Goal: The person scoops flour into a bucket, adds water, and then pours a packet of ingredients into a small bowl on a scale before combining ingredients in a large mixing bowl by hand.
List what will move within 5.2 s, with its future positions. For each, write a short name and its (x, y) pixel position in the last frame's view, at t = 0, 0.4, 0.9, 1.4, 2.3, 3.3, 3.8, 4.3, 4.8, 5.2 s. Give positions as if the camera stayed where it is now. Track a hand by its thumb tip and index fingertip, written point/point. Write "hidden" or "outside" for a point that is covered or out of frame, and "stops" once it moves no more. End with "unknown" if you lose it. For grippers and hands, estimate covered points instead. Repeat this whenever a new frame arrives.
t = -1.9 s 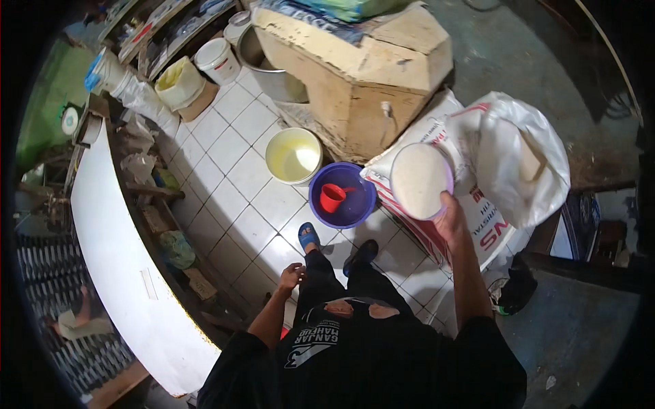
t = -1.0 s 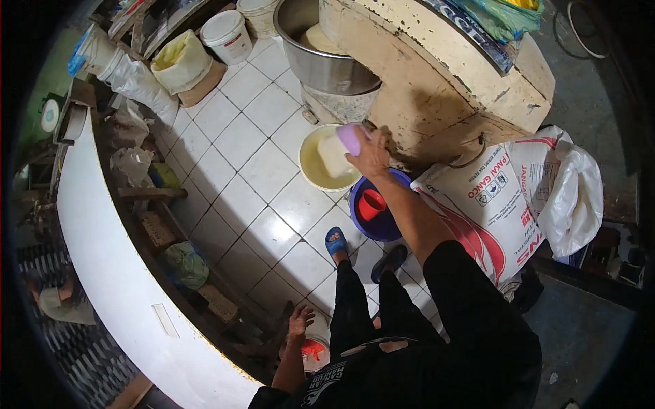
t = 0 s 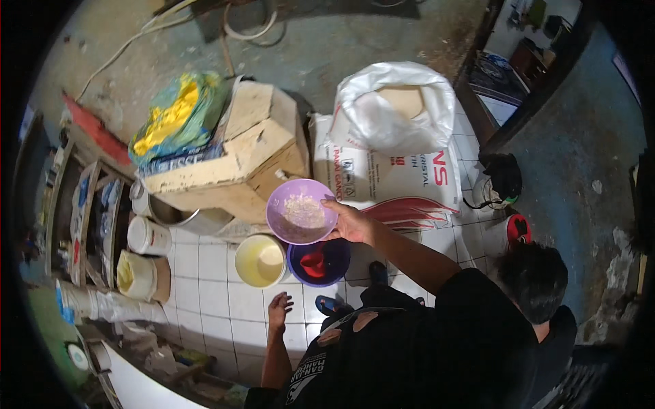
purple plastic bowl: (302, 212) (397, 118) (406, 93) (386, 106) (415, 104) (283, 236) (244, 247) (225, 248) (392, 130) (404, 97)
left hand: (287, 296)/(288, 293) (326, 261)/(328, 259) (327, 312)/(327, 313) (320, 317)/(319, 318) (322, 317)/(322, 317) (324, 359)/(326, 357) (324, 371)/(326, 368) (316, 366)/(318, 363) (315, 328)/(315, 327) (342, 300)/(337, 294)
right hand: (327, 202)/(318, 206) (423, 124)/(410, 124) (413, 100)/(416, 84) (388, 113)/(384, 116) (428, 113)/(422, 114) (301, 231)/(298, 229) (254, 254)/(247, 233) (246, 254)/(230, 234) (414, 132)/(402, 136) (419, 94)/(416, 98)

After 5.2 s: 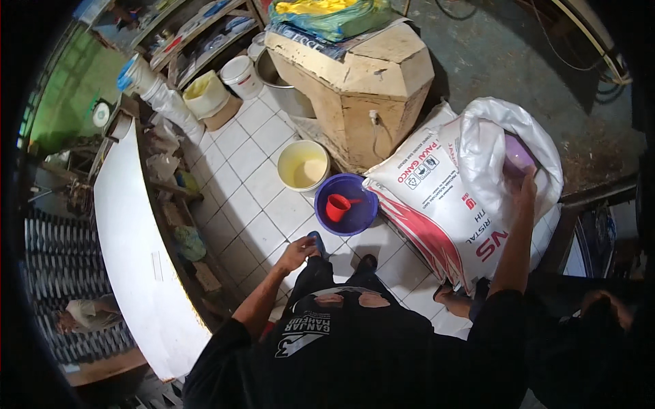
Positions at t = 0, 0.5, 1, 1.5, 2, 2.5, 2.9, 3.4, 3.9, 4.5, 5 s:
purple plastic bowl: (518, 156) (512, 169) (512, 169) (512, 169) (512, 169) (512, 169) hidden hidden hidden hidden hidden
left hand: (316, 247)/(319, 240) (439, 382)/(455, 371) outside outside (253, 250)/(260, 240) (253, 320)/(258, 314) (210, 320)/(220, 316) (170, 254)/(175, 253) (172, 145)/(176, 148) (189, 79)/(194, 78) (205, 80)/(207, 82)
right hand: (532, 167)/(526, 169) (410, 318)/(413, 315) (336, 310)/(342, 301) (329, 248)/(332, 235) (378, 299)/(377, 292) (381, 291)/(380, 285) (293, 283)/(301, 269) (260, 247)/(267, 252) (229, 123)/(235, 125) (228, 91)/(231, 94) (232, 71)/(236, 72)

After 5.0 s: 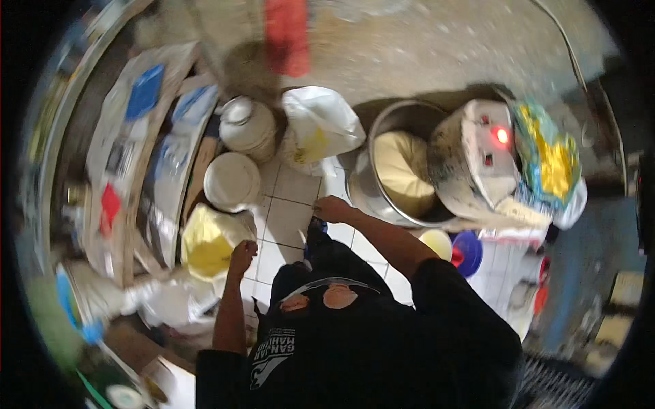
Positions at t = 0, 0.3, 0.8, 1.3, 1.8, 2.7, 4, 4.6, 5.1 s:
small clear packet of white powder: hidden hidden hidden hidden hidden hidden (91, 275) (85, 257) (78, 245)
translucent white bowl with handle: (108, 107) (108, 107) (108, 107) (108, 107) (108, 107) (108, 107) (108, 107) (113, 101) (101, 151)
small silver digital scale: (120, 157) (120, 157) (120, 157) (120, 157) (120, 157) (120, 157) (110, 168) (116, 168) (116, 168)
left hand: (250, 249)/(251, 248) (260, 244)/(260, 245) (289, 216)/(290, 218) (288, 251)/(288, 252) (294, 253)/(294, 253) (290, 257)/(289, 258) (108, 276)/(102, 278) (97, 286)/(99, 287) (94, 272)/(95, 275)
right hand: (311, 215)/(313, 211) (325, 194)/(329, 195) (374, 187)/(376, 182) (372, 190)/(372, 190) (372, 185)/(373, 185) (389, 190)/(387, 181) (114, 170)/(115, 164) (127, 92)/(134, 85) (114, 130)/(116, 129)

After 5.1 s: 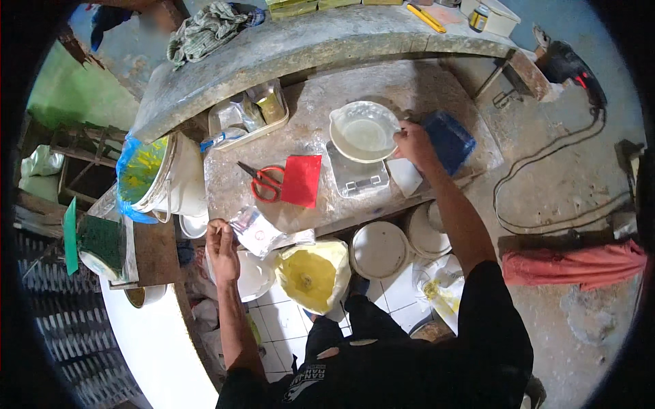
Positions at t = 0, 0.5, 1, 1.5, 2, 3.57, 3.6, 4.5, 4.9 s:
small clear packet of white powder: (256, 231) (290, 267) (355, 315) (260, 263) (230, 270) (333, 168) (334, 165) (340, 145) (346, 141)
red-handled scissors: (263, 180) (263, 180) (263, 180) (263, 180) (265, 173) (346, 205) (347, 203) (337, 176) (341, 169)
translucent white bowl with handle: (364, 131) (362, 154) stops
left hand: (228, 228)/(226, 230) (265, 250)/(263, 253) (344, 291)/(352, 285) (244, 269)/(255, 258) (213, 273)/(225, 260) (309, 160)/(330, 157) (310, 157)/(330, 155) (335, 126)/(347, 134) (340, 126)/(346, 132)
right hand: (395, 134)/(395, 132) (387, 175)/(398, 167) (367, 321)/(365, 310) (288, 243)/(291, 239) (270, 170)/(273, 154) (343, 204)/(343, 203) (342, 202)/(343, 201) (335, 170)/(331, 180) (336, 165)/(328, 173)

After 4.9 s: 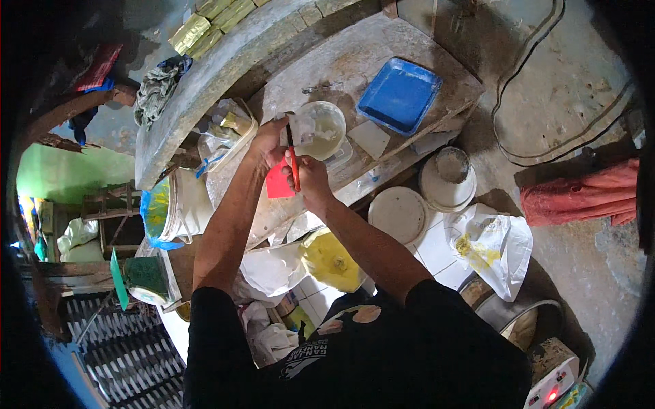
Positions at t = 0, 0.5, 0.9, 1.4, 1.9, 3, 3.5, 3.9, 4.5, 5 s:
small clear packet of white powder: (298, 129) (295, 132) (269, 147) (258, 183) (404, 280) (461, 380) (457, 373) stops
red-handled scissors: (293, 157) (289, 159) (275, 177) (273, 205) (395, 301) (454, 389) (450, 381) stops
left hand: (285, 119)/(296, 121) (284, 119)/(293, 120) (259, 145)/(274, 138) (245, 191)/(255, 178) (388, 271)/(406, 271) (469, 378)/(466, 380) (465, 372)/(462, 372) (464, 370)/(461, 370) stops
right hand: (287, 155)/(286, 164) (285, 159)/(285, 168) (281, 171)/(292, 167) (277, 209)/(287, 202) (394, 305)/(401, 300) (456, 389)/(451, 385) (452, 381)/(447, 377) stops

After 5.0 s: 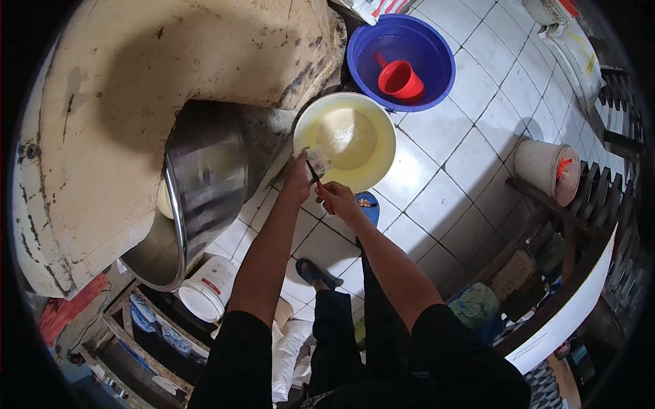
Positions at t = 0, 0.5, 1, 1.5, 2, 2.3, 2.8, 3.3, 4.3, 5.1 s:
small clear packet of white powder: (315, 164) (322, 164) (319, 167) (320, 168) (321, 172) (295, 211) (176, 402) outside outside hidden
red-handled scissors: (320, 188) (327, 188) (326, 192) (326, 192) (331, 195) (329, 217) (179, 388) (198, 401) (200, 395) (200, 395)
translucent white bowl with handle: (162, 382) (162, 382) (162, 382) (162, 382) (162, 382) (162, 382) (162, 382) (162, 382) (158, 381) (302, 268)
left hand: (307, 150)/(313, 149) (311, 149)/(320, 146) (308, 153)/(318, 152) (310, 154)/(318, 152) (312, 155)/(321, 153) (295, 191)/(307, 179) (173, 383)/(163, 372) outside outside (267, 353)/(266, 348)
right hand: (320, 185)/(320, 192) (325, 188)/(325, 195) (324, 192)/(324, 199) (324, 191)/(326, 197) (330, 196)/(333, 201) (332, 226)/(339, 221) (177, 386)/(171, 383) (197, 403)/(195, 400) (150, 368)/(150, 364) (328, 262)/(329, 254)

